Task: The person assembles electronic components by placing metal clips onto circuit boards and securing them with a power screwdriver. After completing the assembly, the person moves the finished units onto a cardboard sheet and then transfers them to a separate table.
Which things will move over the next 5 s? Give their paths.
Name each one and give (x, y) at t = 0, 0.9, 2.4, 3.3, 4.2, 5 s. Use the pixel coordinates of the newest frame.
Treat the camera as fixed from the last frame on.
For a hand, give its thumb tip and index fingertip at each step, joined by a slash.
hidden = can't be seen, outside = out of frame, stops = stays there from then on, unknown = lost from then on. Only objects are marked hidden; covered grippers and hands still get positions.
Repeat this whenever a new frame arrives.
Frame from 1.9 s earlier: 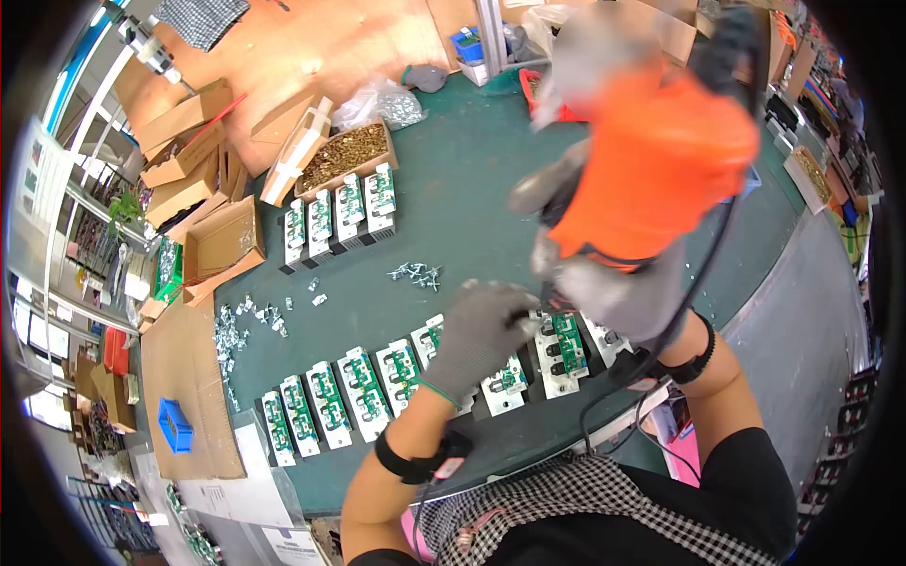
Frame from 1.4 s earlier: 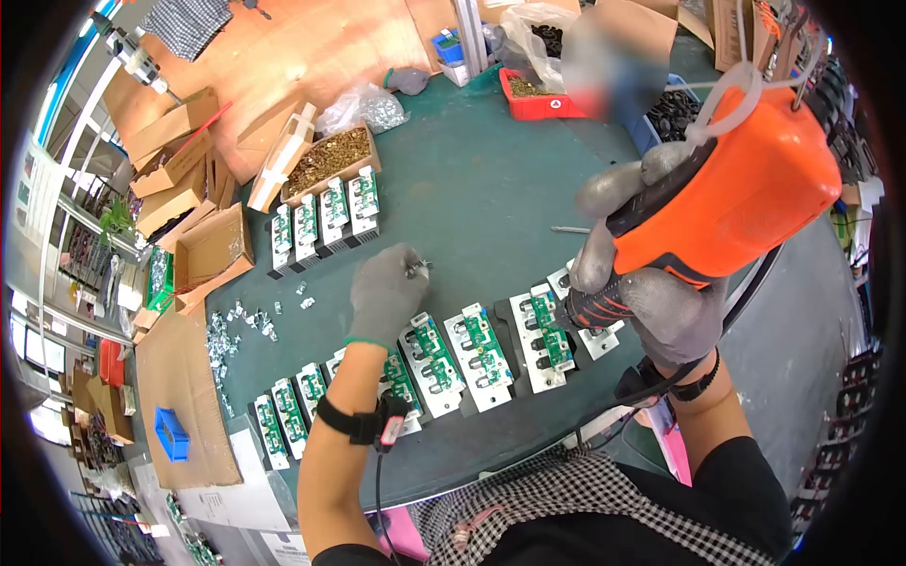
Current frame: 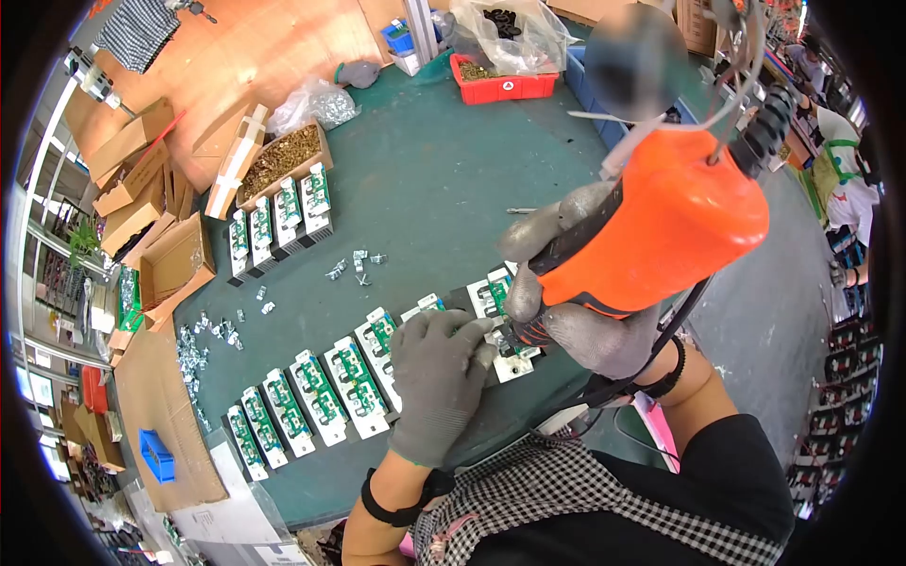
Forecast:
orange power screwdriver: (644, 233) (592, 229) (607, 97) (721, 139) (746, 155) (669, 151)
circuit board assembly on metal base: (500, 328) (500, 328) (498, 311) (510, 345) stops
small metal clip: hidden hidden hidden (395, 264) (509, 280) (525, 263)
left hand: (487, 348)/(482, 322) (489, 350)/(494, 337) (544, 362)/(541, 315) (386, 257)/(379, 253) (520, 296)/(510, 273) (518, 273)/(516, 256)
right hand: (537, 304)/(542, 218) (490, 296)/(497, 215) (519, 188)/(511, 113) (669, 187)/(659, 70) (705, 196)/(675, 64) (595, 189)/(596, 131)

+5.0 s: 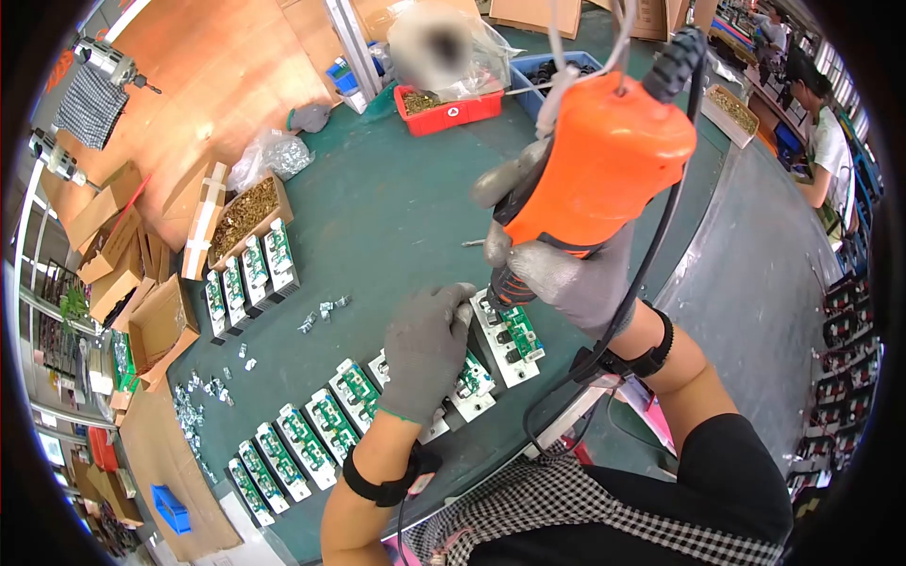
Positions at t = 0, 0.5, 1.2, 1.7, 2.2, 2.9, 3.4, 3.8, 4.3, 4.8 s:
orange power screwdriver: (592, 184) (521, 154) (481, 157) (491, 159) (505, 181) (474, 134) (490, 148) (501, 144) (485, 145) (477, 153)
left hand: (472, 313)/(469, 295) (485, 321)/(476, 305) (483, 324)/(472, 306) (474, 301)/(455, 289) (563, 201)/(446, 87) (493, 165)/(436, 83) (486, 313)/(476, 300) (484, 319)/(476, 302) (483, 324)/(467, 291) (487, 319)/(471, 297)
right hand: (511, 242)/(503, 179) (474, 239)/(476, 154) (465, 238)/(461, 145) (464, 239)/(472, 148) (436, 278)/(455, 180) (417, 240)/(434, 144) (437, 226)/(454, 149) (456, 214)/(448, 161) (457, 220)/(440, 164) (452, 226)/(439, 170)

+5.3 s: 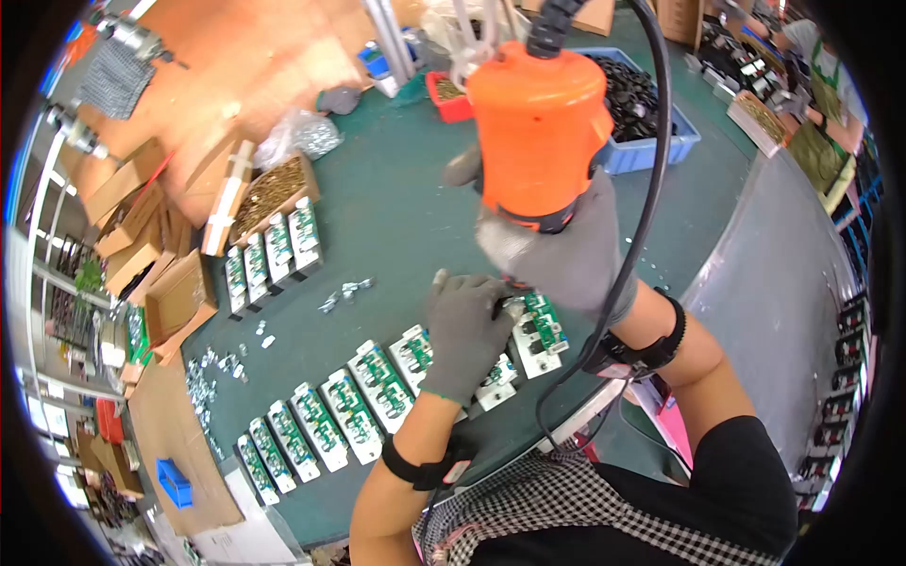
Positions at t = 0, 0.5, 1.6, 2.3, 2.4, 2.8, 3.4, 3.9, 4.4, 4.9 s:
orange power screwdriver: (538, 149) (662, 160) (758, 246) (688, 216) (671, 213) (635, 202) (606, 189) (585, 209) (589, 153) (613, 161)
left hand: (513, 307)/(506, 292) (378, 281)/(373, 270) (519, 365)/(520, 334) (538, 352)/(519, 324) (533, 350)/(520, 324) (531, 345)/(520, 327) (524, 345)/(512, 331) (531, 344)/(520, 333) (457, 301)/(454, 268) (491, 233)/(471, 180)
right hand: (484, 221)/(482, 139) (562, 256)/(564, 109) (638, 328)/(668, 211) (588, 282)/(601, 180) (580, 283)/(593, 175) (550, 292)/(553, 193) (535, 271)/(530, 212) (530, 289)/(534, 186) (533, 218)/(532, 134) (522, 219)/(536, 142)

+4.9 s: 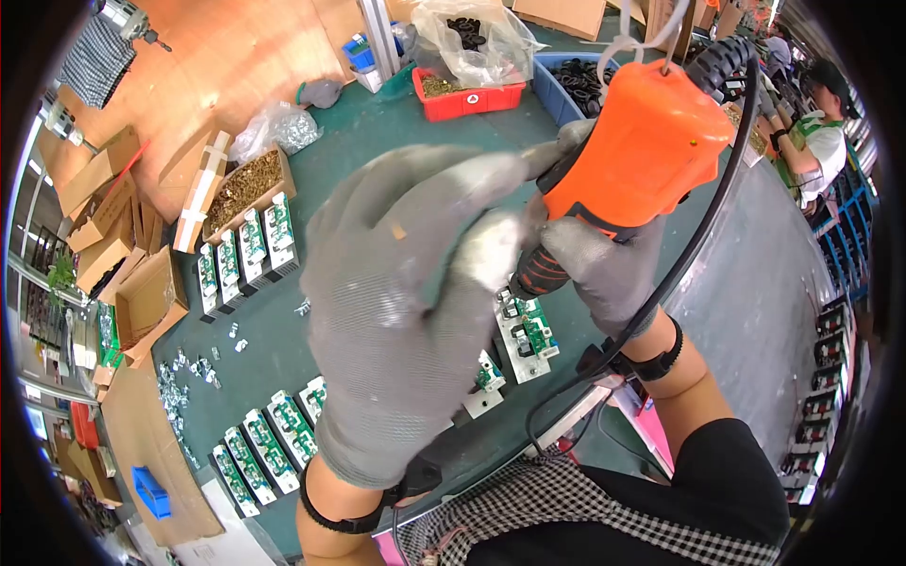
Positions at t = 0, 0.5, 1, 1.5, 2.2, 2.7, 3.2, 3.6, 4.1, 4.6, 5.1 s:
orange power screwdriver: (630, 167) (645, 126) (571, 141) (546, 139) (542, 145) (563, 141) (611, 133) (566, 159) (567, 163) (580, 167) (570, 153)
left hand: (512, 237)/(489, 178) (643, 171)/(649, 91) (507, 313)/(496, 296) (498, 313)/(483, 288) (489, 311)/(480, 281) (562, 181)/(515, 81) (620, 187)/(592, 101) (502, 310)/(495, 297) stops
right hand: (533, 223)/(550, 143) (515, 208)/(539, 125) (520, 200)/(511, 147) (505, 210)/(500, 150) (503, 201)/(490, 138) (477, 199)/(539, 109) (527, 203)/(535, 154) (512, 199)/(511, 148) (517, 205)/(522, 152) (507, 206)/(516, 146) (504, 217)/(516, 142)

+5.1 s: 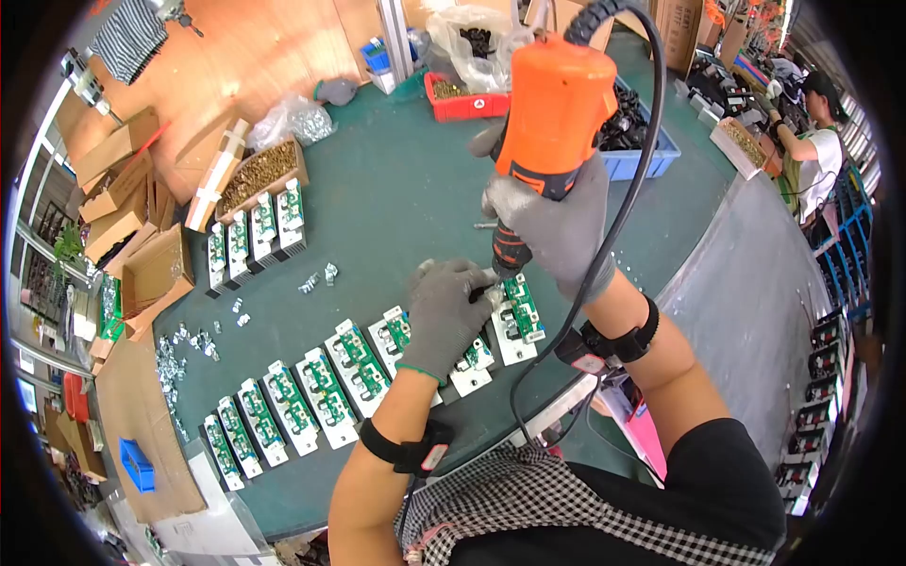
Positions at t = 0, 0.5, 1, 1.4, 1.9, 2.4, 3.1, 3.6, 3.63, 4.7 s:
orange power screwdriver: (549, 134) (555, 134) (560, 134) (565, 131) (541, 138) (591, 126) (690, 111) (621, 113) (616, 113) (602, 105)
circuit board assembly on metal base: (514, 317) (514, 317) (514, 317) (514, 317) (514, 317) (512, 311) (519, 280) (428, 363) (423, 365) (433, 360)
left hand: (496, 295)/(489, 282) (496, 296)/(488, 281) (496, 296)/(486, 283) (495, 301)/(489, 282) (496, 304)/(489, 284) (504, 296)/(496, 243) (495, 256)/(483, 242) (345, 304)/(388, 297) (338, 307)/(385, 299) (361, 309)/(388, 281)
right hand: (492, 186)/(504, 126) (495, 188)/(505, 137) (497, 191)/(505, 137) (496, 191)/(508, 126) (487, 199)/(493, 130) (533, 178)/(555, 108) (632, 141)/(660, 95) (565, 152)/(600, 89) (561, 152)/(596, 88) (549, 155)/(566, 79)

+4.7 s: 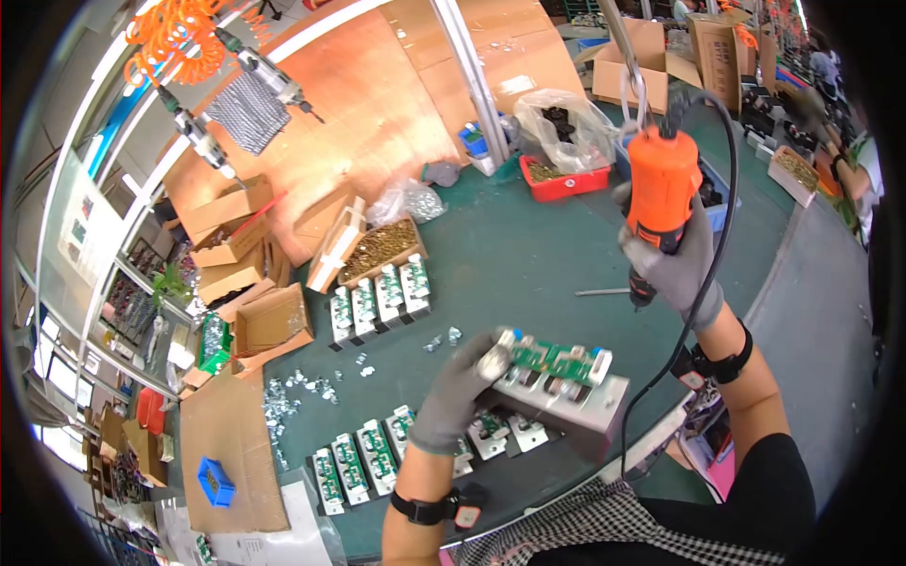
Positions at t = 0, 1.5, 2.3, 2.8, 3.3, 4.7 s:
orange power screwdriver: (660, 198) (665, 215) (632, 209) (639, 219) (631, 215) (636, 210)
circuit board assembly on metal base: (555, 386) hidden (620, 347) stops
left hand: (506, 352)/(518, 335) (673, 225)/(634, 142) (590, 336)/(585, 320) (597, 347)/(593, 338) stops
right hand: (628, 239)/(635, 181) (606, 269)/(616, 212) (594, 255)/(600, 210) (596, 259)/(593, 236) (595, 256)/(588, 228) (594, 256)/(589, 209)

